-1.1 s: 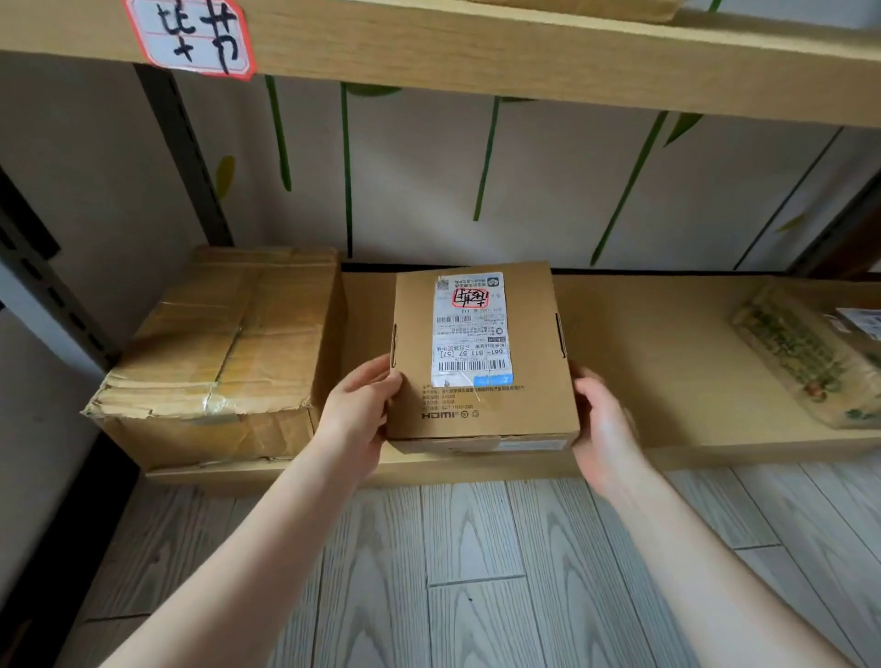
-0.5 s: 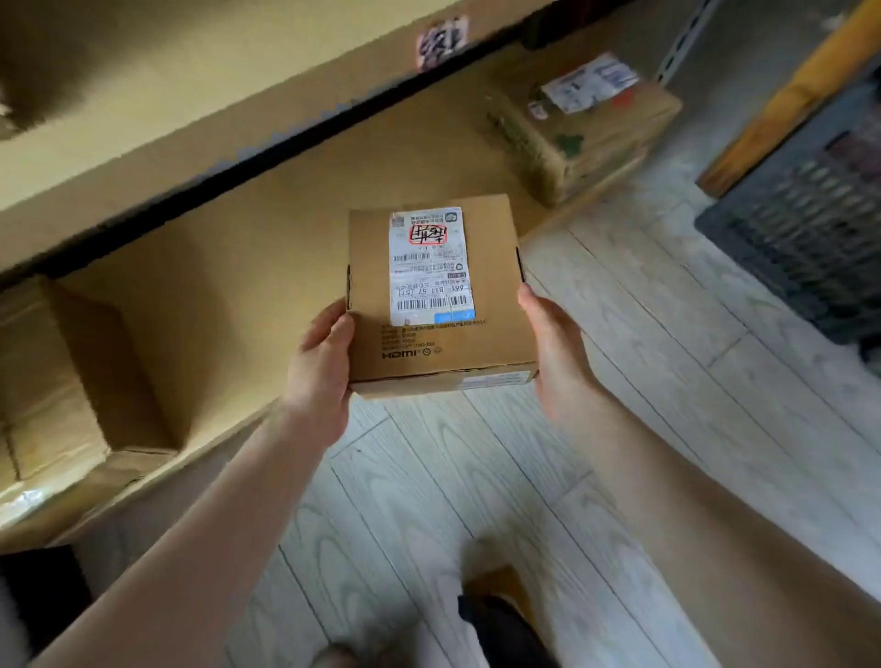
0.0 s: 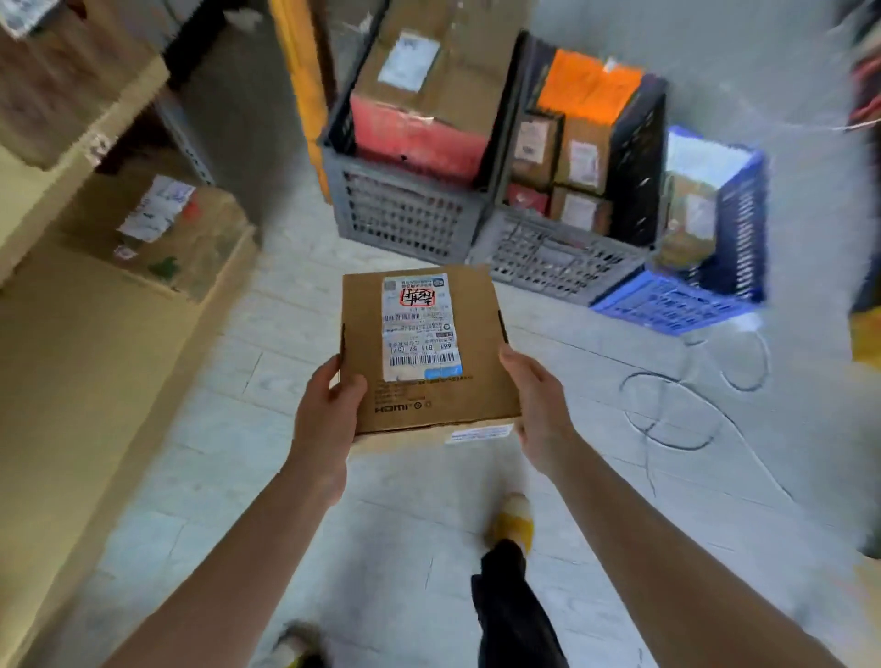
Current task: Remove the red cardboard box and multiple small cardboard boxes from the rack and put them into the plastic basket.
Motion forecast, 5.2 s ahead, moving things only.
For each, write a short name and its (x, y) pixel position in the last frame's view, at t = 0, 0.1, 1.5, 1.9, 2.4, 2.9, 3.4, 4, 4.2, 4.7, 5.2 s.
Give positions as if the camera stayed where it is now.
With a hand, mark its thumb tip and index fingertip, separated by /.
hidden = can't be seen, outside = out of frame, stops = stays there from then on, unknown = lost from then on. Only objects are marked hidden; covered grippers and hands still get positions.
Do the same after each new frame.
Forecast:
small flat cardboard box with white and blue label: (427, 355) (513, 314) (601, 121) (560, 125) (554, 122) (556, 121) (556, 121) hidden hidden hidden hidden
left hand: (357, 374)/(348, 345) (450, 328)/(442, 306) (573, 131)/(570, 147) (536, 134)/(531, 151) (532, 146)/(529, 151) (562, 65)/(577, 72) (401, 35)/(435, 44) unknown
right hand: (494, 350)/(484, 354) (581, 315)/(569, 321) (630, 130)/(625, 145) (588, 139)/(582, 143) (586, 141)/(575, 142) (608, 52)/(596, 67) outside/(460, 34) unknown

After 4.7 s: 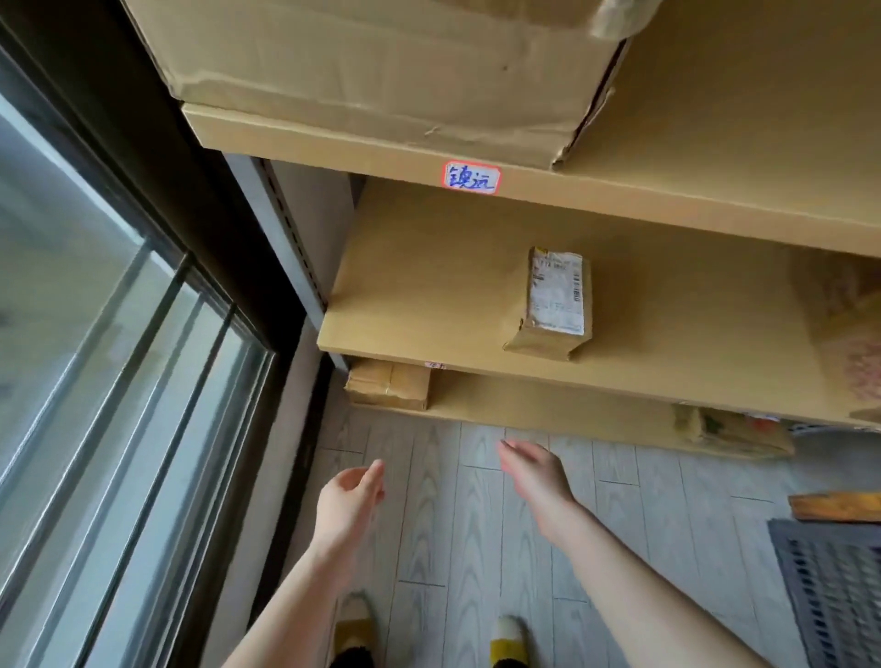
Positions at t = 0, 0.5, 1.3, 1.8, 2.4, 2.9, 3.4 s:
taped brown cardboard box: (390, 383) (390, 383) (393, 373) (401, 401) (444, 399) (456, 422) (408, 392)
left hand: (381, 462)/(385, 476) (363, 416)/(351, 422) (370, 391)/(356, 385) (383, 422)/(381, 420) (422, 423)/(427, 424) (422, 445)/(417, 430) (373, 403)/(376, 396)
right hand: (496, 447)/(495, 456) (429, 414)/(433, 411) (426, 387)/(437, 382) (446, 411)/(455, 394) (459, 423)/(475, 401) (487, 459)/(483, 446) (444, 411)/(433, 407)

